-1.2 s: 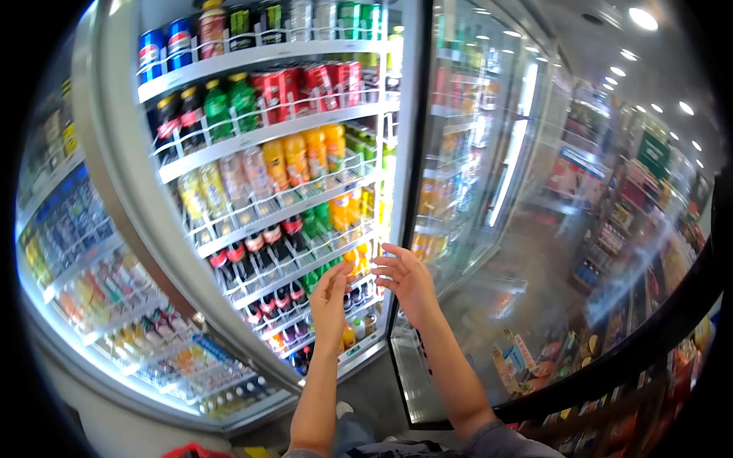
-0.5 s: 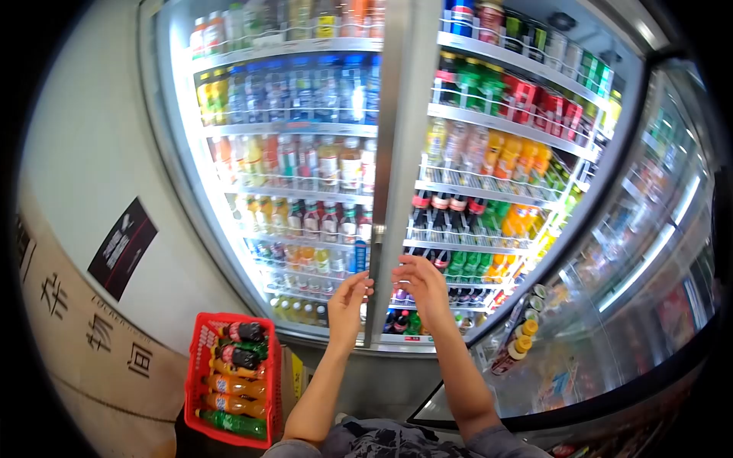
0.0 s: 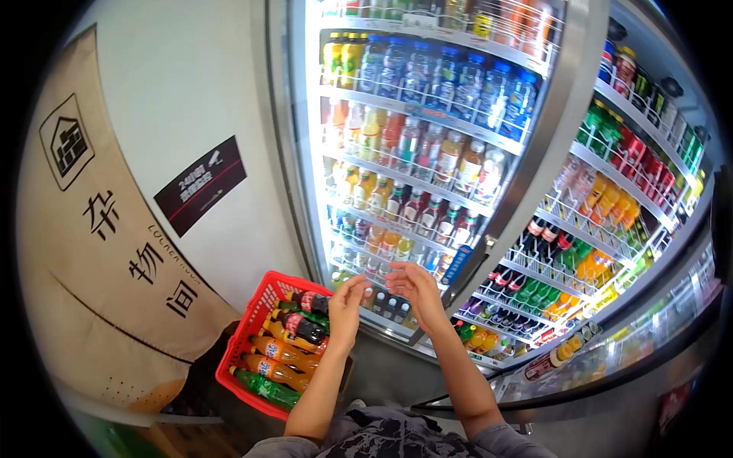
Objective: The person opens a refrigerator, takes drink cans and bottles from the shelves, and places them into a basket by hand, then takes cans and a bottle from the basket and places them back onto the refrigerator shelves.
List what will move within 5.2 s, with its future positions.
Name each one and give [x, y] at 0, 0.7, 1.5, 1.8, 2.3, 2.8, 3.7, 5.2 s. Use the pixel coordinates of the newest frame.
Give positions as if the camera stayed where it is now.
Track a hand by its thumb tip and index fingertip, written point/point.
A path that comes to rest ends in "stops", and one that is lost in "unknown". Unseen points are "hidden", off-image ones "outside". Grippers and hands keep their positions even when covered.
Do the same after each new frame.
cola bottle with yellow cap: [302, 326] [302, 326] [299, 327] [297, 327] [290, 323] [327, 309] [466, 284] [468, 288]
glass refrigerator door: [624, 338] [624, 338] [624, 338] [624, 338] [624, 338] [624, 338] [624, 338] [630, 221]
left hand: [359, 286]/[364, 277] [261, 314]/[259, 308] [294, 334]/[292, 332] [292, 333]/[284, 333] [284, 330]/[278, 325] [321, 318]/[313, 306] [476, 292]/[470, 276] [482, 298]/[472, 277]
right hand: [410, 268]/[393, 266] [302, 275]/[293, 280] [295, 329]/[295, 311] [295, 330]/[294, 313] [291, 327]/[290, 311] [331, 314]/[332, 293] [514, 270]/[516, 270] [506, 253]/[494, 269]

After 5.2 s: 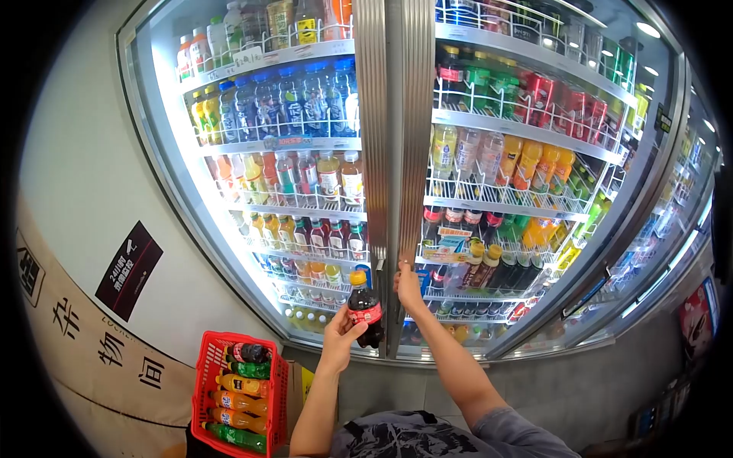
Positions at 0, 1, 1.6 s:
cola bottle with yellow cap: [364, 311] [345, 378] [359, 424]
glass refrigerator door: [515, 195] [525, 253] [545, 369]
left hand: [365, 325]/[357, 303] [343, 391]/[339, 365] [351, 440]/[356, 408]
right hand: [404, 261]/[396, 281] [408, 309]/[397, 328] [442, 404]/[429, 412]

